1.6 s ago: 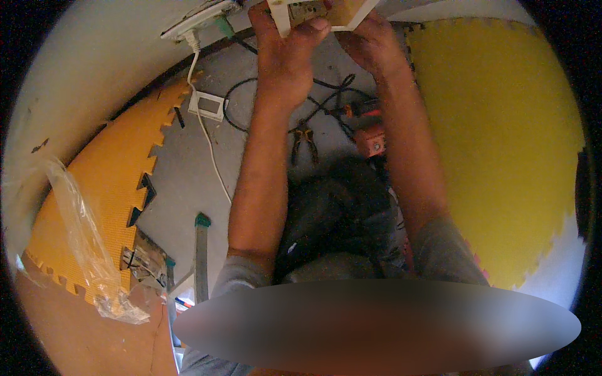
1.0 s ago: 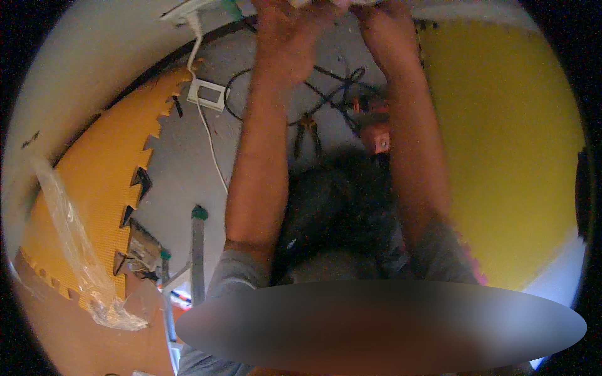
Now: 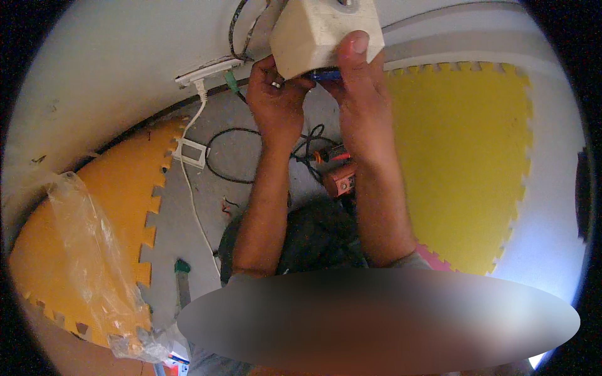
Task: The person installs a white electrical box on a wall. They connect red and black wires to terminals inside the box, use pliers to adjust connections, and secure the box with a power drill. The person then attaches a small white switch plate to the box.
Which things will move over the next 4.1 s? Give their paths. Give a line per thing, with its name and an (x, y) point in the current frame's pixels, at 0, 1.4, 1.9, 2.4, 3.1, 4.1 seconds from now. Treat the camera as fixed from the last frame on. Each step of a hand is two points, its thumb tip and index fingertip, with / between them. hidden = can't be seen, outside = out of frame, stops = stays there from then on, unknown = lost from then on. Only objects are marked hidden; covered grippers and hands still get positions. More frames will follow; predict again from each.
white electrical box cover: (325, 36) (323, 50) (329, 60) (289, 37) (285, 50) (310, 62)
left hand: (312, 74)/(285, 58) (272, 62)/(291, 45) (303, 43)/(307, 39) (254, 55)/(264, 47) (248, 58)/(265, 56) (280, 50)/(305, 45)
right hand: (361, 37)/(341, 31) outside/(332, 8) (329, 4)/(352, 20) (266, 70)/(340, 30) (270, 82)/(341, 41) (326, 51)/(391, 24)

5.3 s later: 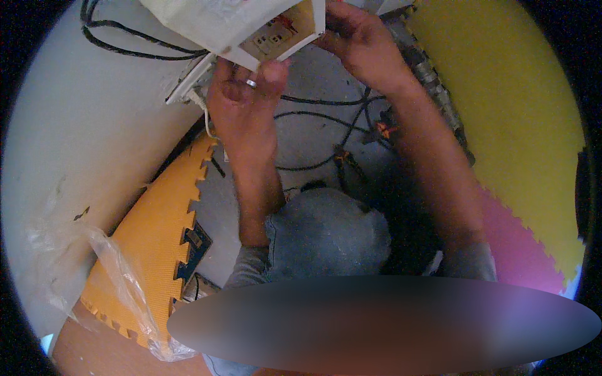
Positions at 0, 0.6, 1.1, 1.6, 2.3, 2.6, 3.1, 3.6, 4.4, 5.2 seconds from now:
white electrical box cover: (246, 23) (261, 29) (274, 31) (214, 31) (203, 45) (241, 48) (190, 64) (160, 109) outside outside
white socket module: (271, 39) (274, 31) (276, 27) (279, 50) (276, 66) (278, 85) (250, 134) (229, 232) (222, 157) (208, 149)
yellow and black cutting pliers: (346, 162) (346, 162) (346, 162) (346, 162) (342, 159) (349, 162) (344, 124) (438, 279) (428, 319) (419, 350)
left hand: (276, 66)/(246, 35) (277, 41)/(226, 26) (256, 54)/(240, 32) (235, 46)/(230, 28) (228, 62)/(224, 45) (222, 67)/(246, 56) (139, 145)/(158, 60) unknown
right hand: (312, 42)/(305, 34) (321, 38)/(307, 16) (309, 11)/(289, 13) (360, 25)/(358, 23) (340, 165)/(334, 146) (355, 163)/(352, 150) (322, 135)/(314, 111) (373, 178)/(342, 134) (339, 185)/(300, 138) (371, 198)/(301, 142)

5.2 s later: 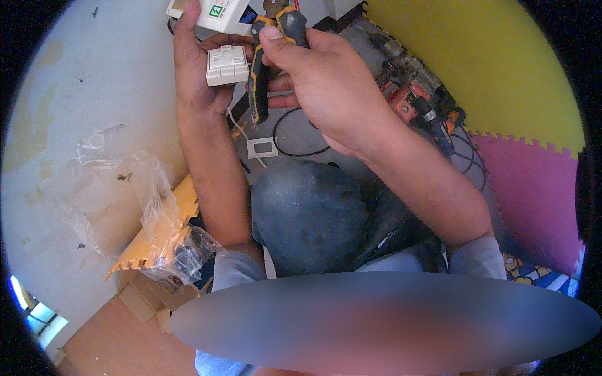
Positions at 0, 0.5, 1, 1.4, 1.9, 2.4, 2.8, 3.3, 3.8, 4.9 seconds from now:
white electrical box cover: (218, 14) (221, 10) (220, 8) (221, 6) (211, 11) (217, 11) (219, 9) (218, 11) (217, 8) (207, 20)
white socket module: (227, 66) (226, 62) (227, 59) (231, 61) (221, 62) (225, 60) (228, 59) (229, 60) (229, 57) (214, 66)
yellow and black cutting pliers: (273, 38) (274, 34) (279, 29) (284, 28) (345, 7) (285, 26) (282, 23) (279, 25) (292, 20) (331, 32)
pair of red wires: (296, 5) (297, 3) outside outside (290, 27) hidden hidden hidden hidden (280, 26)
left hand: (182, 6)/outside (186, 2)/outside (181, 6)/outside (182, 13)/(231, 2) (173, 14)/outside (168, 8)/outside (180, 4)/outside (183, 3)/outside (174, 6)/outside (163, 11)/outside
right hand: (261, 32)/(258, 49) (259, 16)/(246, 41) (259, 10)/(245, 51) (239, 39)/(252, 60) (330, 15)/(355, 37) (270, 34)/(266, 47) (262, 32)/(267, 45) (261, 27)/(263, 42) (275, 20)/(280, 50) (316, 30)/(312, 34)

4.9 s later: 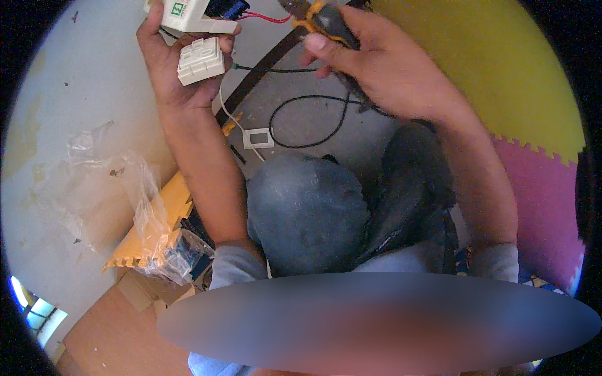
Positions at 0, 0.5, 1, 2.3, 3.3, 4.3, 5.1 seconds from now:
white electrical box cover: (192, 13) (192, 15) (204, 11) (200, 15) (202, 18) (209, 20) (238, 24)
white socket module: (200, 61) (204, 59) (214, 54) (207, 58) (207, 58) (209, 55) (239, 69)
yellow and black cutting pliers: (325, 25) (265, 23) (275, 18) (269, 21) (261, 24) hidden (348, 111)
pair of red wires: (268, 18) hidden hidden (243, 17) (247, 21) (263, 24) (276, 20)
left hand: (144, 7)/outside (148, 4)/outside (153, 8)/outside (147, 10)/outside (145, 15)/outside (142, 14)/outside (194, 22)/(232, 20)
right hand: (309, 22)/(306, 26) (266, 26)/(259, 25) (259, 18)/(262, 31) (263, 21)/(269, 38) (251, 7)/(267, 29) outside (350, 122)/(355, 112)

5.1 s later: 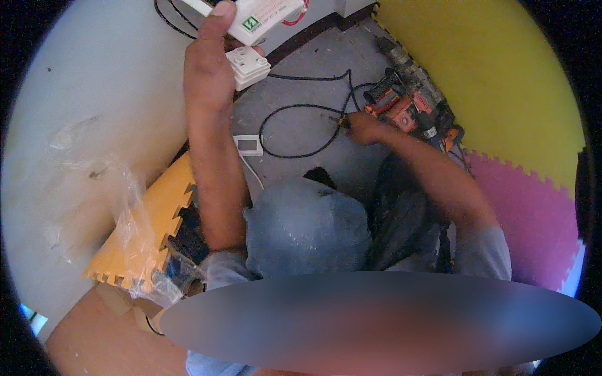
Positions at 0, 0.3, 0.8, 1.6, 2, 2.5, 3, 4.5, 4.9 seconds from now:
white electrical box cover: (254, 16) (267, 21) (267, 4) (282, 9) (280, 8) (280, 10) (267, 23) (236, 35) (221, 40)
white socket module: (247, 68) (259, 75) (266, 70) (254, 63) (253, 63) (253, 62) (262, 68) hidden hidden
yellow and black cutting pliers: (344, 122) (339, 134) stops
pair of red wires: (297, 18) (272, 10) (276, 6) (256, 10) (260, 12) (266, 14) (261, 14) (259, 12) (261, 9)
left hand: (206, 5)/(245, 11) (261, 26)/(250, 44) (277, 34)/(248, 30) (283, 44)/(250, 29) (281, 43)/(249, 29) (283, 45)/(250, 25) (234, 48)/(244, 44) (228, 56)/(250, 36) (227, 60)/(252, 40)
right hand: (344, 133)/(350, 123) (305, 40)/(311, 23) (301, 29)/(294, 22) (296, 34)/(292, 18) (303, 29)/(306, 18) (293, 36)/(296, 17) (280, 41)/(286, 18) (275, 45)/(275, 11) (272, 45)/(271, 12)

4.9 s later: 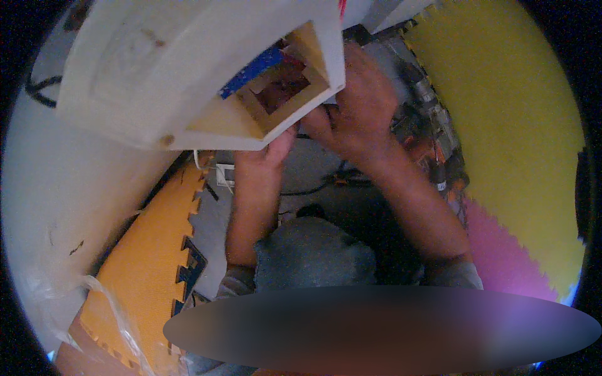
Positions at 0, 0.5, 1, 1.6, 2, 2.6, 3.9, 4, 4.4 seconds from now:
white electrical box cover: (207, 70) (192, 80) (202, 77) (233, 65) (243, 68) (239, 71) (245, 40) (244, 37) (247, 18)
white socket module: hidden hidden (262, 94) (273, 93) (291, 98) (292, 103) (274, 83) (275, 81) hidden
pair of red wires: (294, 62) (289, 62) (293, 65) (301, 68) (310, 76) hidden (339, 5) stops
left hand: (216, 94)/(254, 62) (214, 96)/(243, 66) (222, 108)/(253, 77) (298, 145)/(245, 79) (291, 158)/(236, 95) (281, 161)/(228, 104) (256, 127)/(212, 95) (264, 126)/(215, 96) (253, 101)/(216, 83)
right hand: (290, 94)/(298, 40) (290, 93)/(299, 40) (296, 94)/(299, 45) (323, 88)/(304, 47) (339, 83)/(313, 49) (325, 127)/(314, 68) (306, 92)/(298, 22) (305, 86)/(299, 24) (289, 64)/(284, 24)

